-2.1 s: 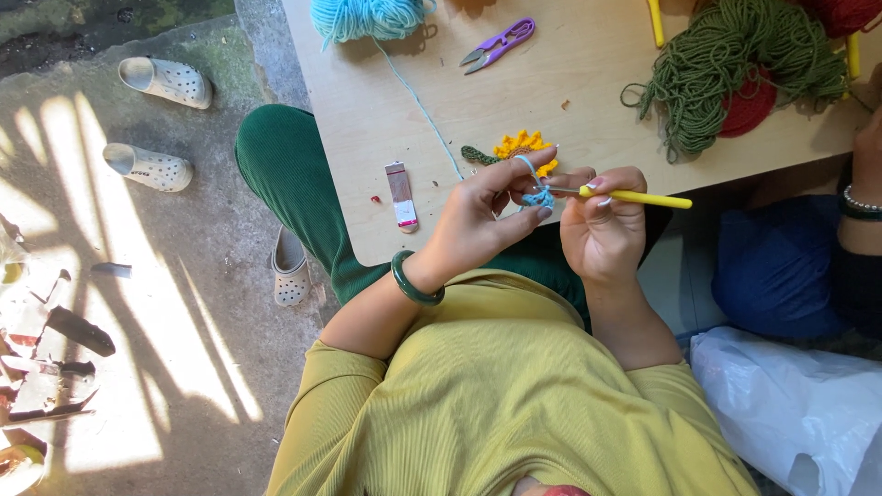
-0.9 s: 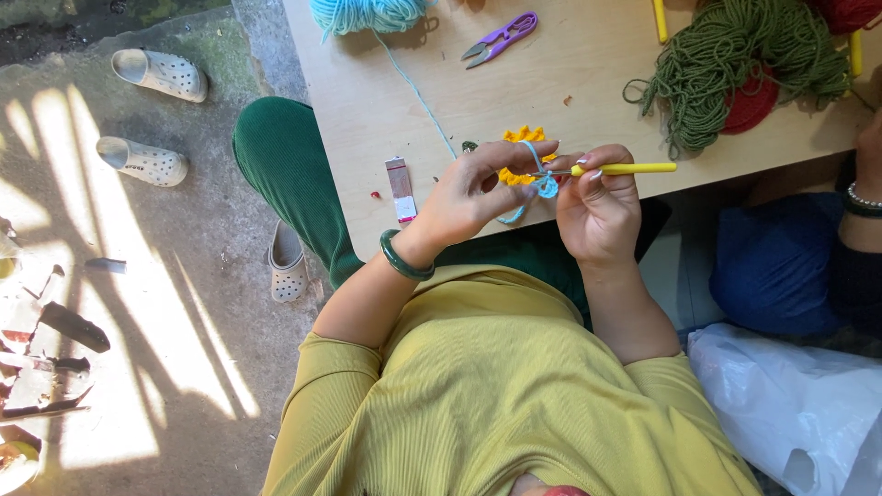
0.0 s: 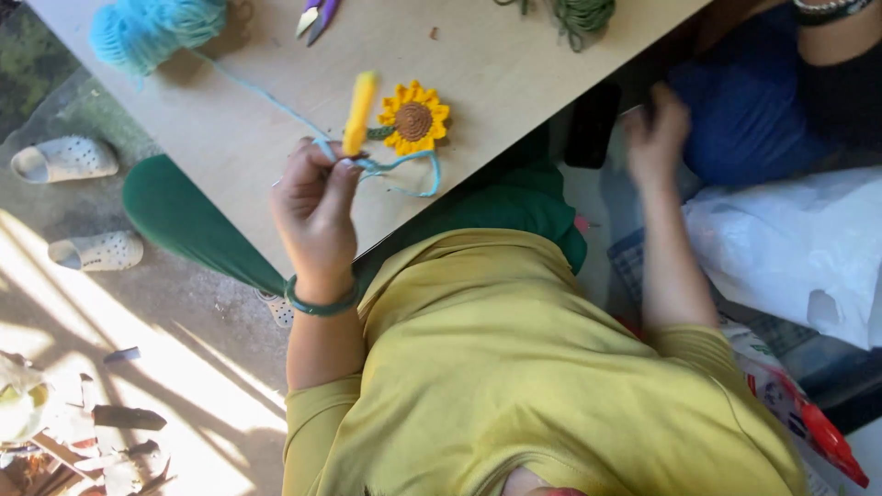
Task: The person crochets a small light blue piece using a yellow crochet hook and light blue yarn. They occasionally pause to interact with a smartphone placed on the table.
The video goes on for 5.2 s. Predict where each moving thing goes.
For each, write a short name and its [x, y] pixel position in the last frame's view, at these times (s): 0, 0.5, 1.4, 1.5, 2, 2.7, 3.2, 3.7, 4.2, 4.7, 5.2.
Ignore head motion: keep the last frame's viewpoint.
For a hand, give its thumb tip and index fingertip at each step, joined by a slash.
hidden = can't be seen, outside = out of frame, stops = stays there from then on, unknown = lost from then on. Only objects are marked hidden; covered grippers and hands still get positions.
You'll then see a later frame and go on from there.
yellow crochet hook: [358, 117] [342, 136] [324, 147] [329, 149] [328, 149] [340, 159] [345, 159] [350, 161] [349, 167] [344, 170] [350, 173]
light blue crochet piece: [367, 167] [369, 185] [349, 201] [350, 203] [351, 201] [361, 204] [360, 205] [363, 206] [365, 210] stops
left hand: [350, 162]/[344, 170] [353, 173]/[353, 179] [330, 196]/[327, 194] [333, 197]/[332, 197] [337, 195]/[333, 197] [346, 199]/[340, 202] [344, 200]/[341, 198] [347, 199]/[344, 198] [355, 199]/[355, 202] [349, 200]/[347, 206] [355, 201]/[351, 208]
right hand: [636, 110]/[657, 86] [593, 141]/[618, 113] [596, 100]/[598, 93] [593, 100]/[599, 77] [584, 106]/[587, 83] [570, 116]/[622, 85] [561, 116]/[623, 85] [561, 115]/[620, 91] [605, 104]/[630, 93] [588, 131]/[627, 111] [557, 156]/[608, 112]

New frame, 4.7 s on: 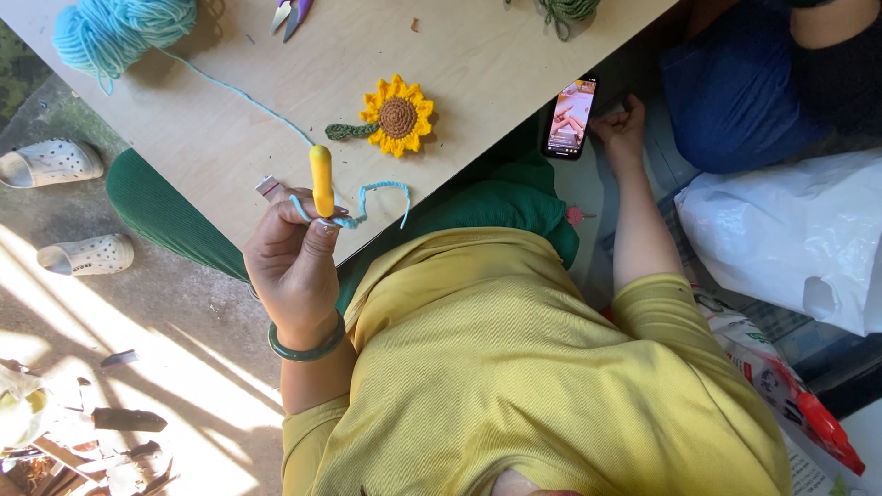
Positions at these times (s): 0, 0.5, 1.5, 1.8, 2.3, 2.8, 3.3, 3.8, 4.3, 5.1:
yellow crochet hook: [322, 182] [329, 185] [326, 186] [328, 187] [326, 187] [336, 181] [340, 182] [401, 153] [434, 129] [405, 98]
light blue crochet piece: [346, 222] [352, 223] [348, 223] [349, 224] [347, 223] [353, 217] [355, 218] [370, 191] [375, 176] [374, 160]
left hand: [329, 212]/[329, 217] [335, 214]/[332, 220] [331, 214]/[331, 216] [333, 214]/[332, 217] [333, 214]/[333, 217] [339, 209]/[338, 212] [339, 210]/[339, 212] [354, 178]/[357, 183] [352, 165]/[351, 178] [346, 148]/[334, 160]
right hand: [589, 117]/[630, 95] [556, 145]/[609, 98] [587, 117]/[629, 97] [583, 122]/[629, 96] [598, 129]/[624, 103] [575, 160]/[567, 143] [486, 242]/[478, 231] [502, 194]/[499, 201] [496, 180]/[499, 188] [549, 186]/[552, 203]

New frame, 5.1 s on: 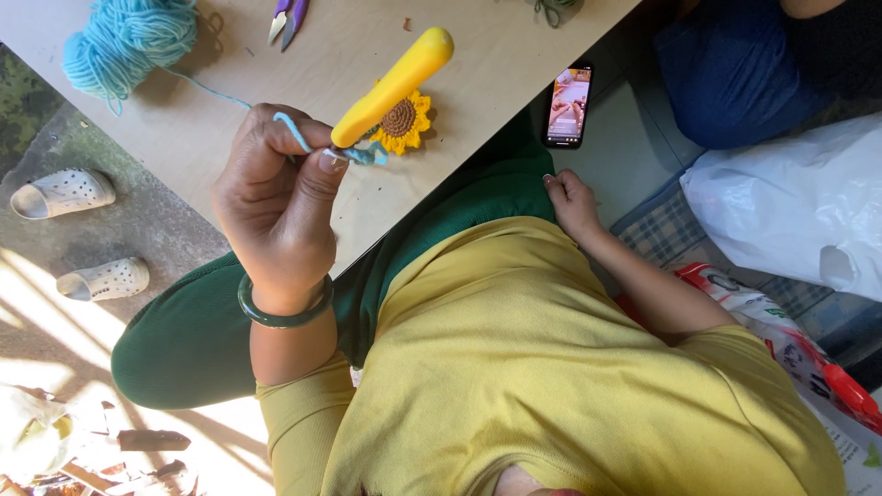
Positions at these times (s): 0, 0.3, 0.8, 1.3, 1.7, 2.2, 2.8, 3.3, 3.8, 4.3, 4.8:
yellow crochet hook: [389, 92] [390, 92] [405, 98] [406, 102] [410, 102] [415, 103] [423, 95] [473, 110] [462, 94] [461, 147] [452, 185]
light blue crochet piece: [364, 156] [365, 152] [371, 155] [373, 158] [375, 156] [375, 156] [379, 150] [401, 158] [377, 128] [381, 144] [384, 172]
left hand: [335, 146]/[325, 158] [340, 143]/[332, 157] [346, 148]/[342, 160] [348, 148]/[341, 163] [348, 147]/[346, 158] [348, 147]/[346, 157] [355, 138]/[348, 160] [401, 151]/[384, 153] [371, 148]/[358, 84] [383, 154]/[366, 99] [387, 177]/[357, 99]
right hand: [548, 177]/[552, 194] [546, 176]/[550, 193] [545, 176]/[550, 194] [545, 175]/[552, 192] [555, 143]/[589, 98] [551, 134]/[592, 86] [551, 152]/[590, 102] [444, 156]/[443, 74] [435, 97]/[433, 79] [420, 138]/[437, 125] [419, 176]/[438, 174]

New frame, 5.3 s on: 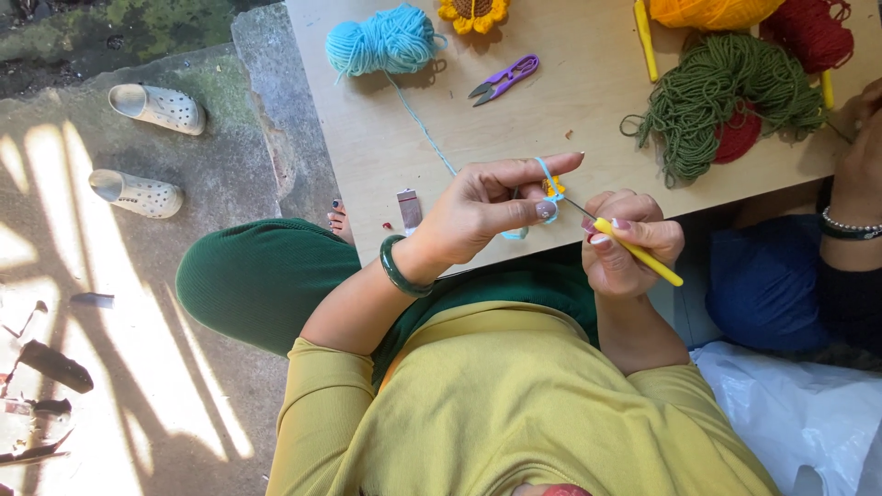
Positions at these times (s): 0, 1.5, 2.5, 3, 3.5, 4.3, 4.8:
yellow crochet hook: [631, 247] [649, 259] [643, 229] [643, 220] [644, 237] [666, 232] [606, 255]
light blue crochet piece: [550, 209] [549, 238] [566, 218] [569, 213] [593, 210] [552, 204] [557, 191]
left hand: [550, 212]/[566, 157] [553, 240]/[582, 189] [567, 230]/[595, 178] [561, 210]/[581, 168] [582, 213]/[590, 168] [540, 198]/[561, 169] [554, 195]/[569, 153]
right hand: [599, 235]/[620, 234] [618, 255]/[631, 252] [603, 217]/[614, 213] [607, 209]/[617, 209] [616, 222]/[637, 222] [606, 221]/[619, 221] [561, 219]/[578, 224]

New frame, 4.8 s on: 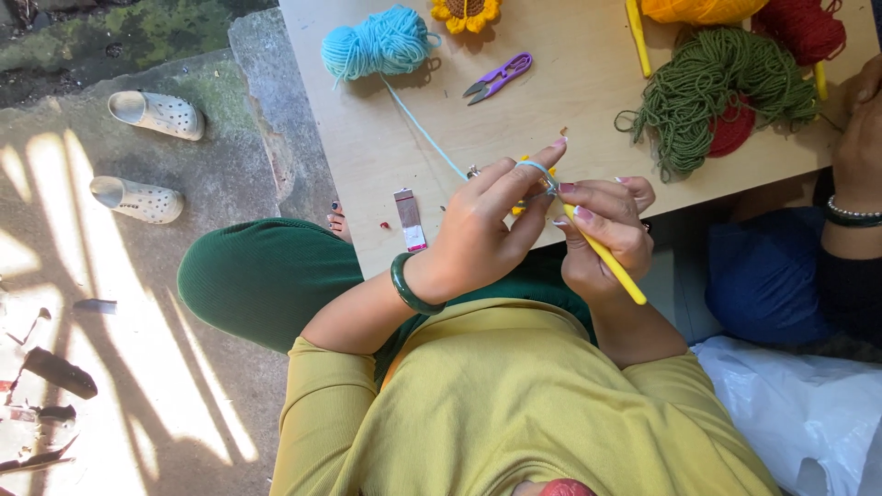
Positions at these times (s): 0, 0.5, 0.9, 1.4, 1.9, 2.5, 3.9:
yellow crochet hook: [599, 249] [610, 250] [643, 243] [656, 217] [635, 236] [628, 249] [643, 236]
light blue crochet piece: [550, 187] [560, 206] [550, 203] [556, 206] [551, 209] [568, 214] [551, 209]
light blue yarn ball: [376, 45] [388, 65] [396, 68] stops
left hand: [547, 191]/[560, 149] [555, 206]/[561, 146] [541, 198]/[557, 149] [541, 197]/[563, 157] [567, 221]/[586, 169] [571, 217]/[584, 164] [549, 207]/[562, 153]
right hand: [555, 214]/[571, 219] [566, 224]/[581, 226] [592, 228]/[595, 224] [616, 211]/[621, 206] [593, 224]/[592, 224] [588, 229]/[585, 234] [603, 235]/[606, 230]

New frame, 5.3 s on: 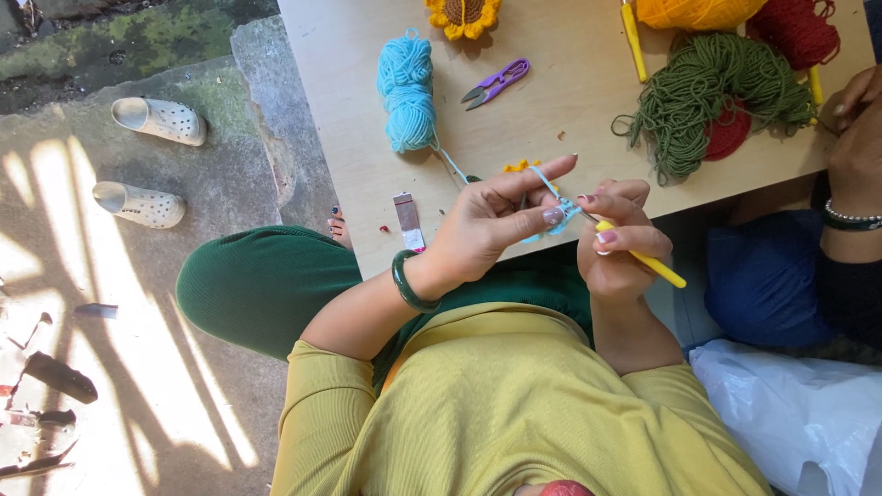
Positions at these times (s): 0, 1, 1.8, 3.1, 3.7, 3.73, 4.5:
yellow crochet hook: [635, 251] [657, 248] [632, 187] [585, 210] [617, 162] [618, 161] [607, 153]
light blue crochet piece: [564, 214] [554, 219] [555, 193] [546, 167] [553, 178] [552, 176] [536, 161]
left hand: [558, 218]/[562, 162] [556, 231]/[575, 177] [546, 216]/[568, 150] [540, 170]/[536, 137] [531, 181]/[541, 123] [529, 179]/[540, 126] [509, 163]/[523, 126]
right hand: [607, 243]/[592, 253] [615, 247]/[613, 246] [601, 184]/[595, 180] [548, 178]/[539, 178] [589, 172]/[594, 161] [591, 170]/[596, 159] [579, 157]/[583, 151]

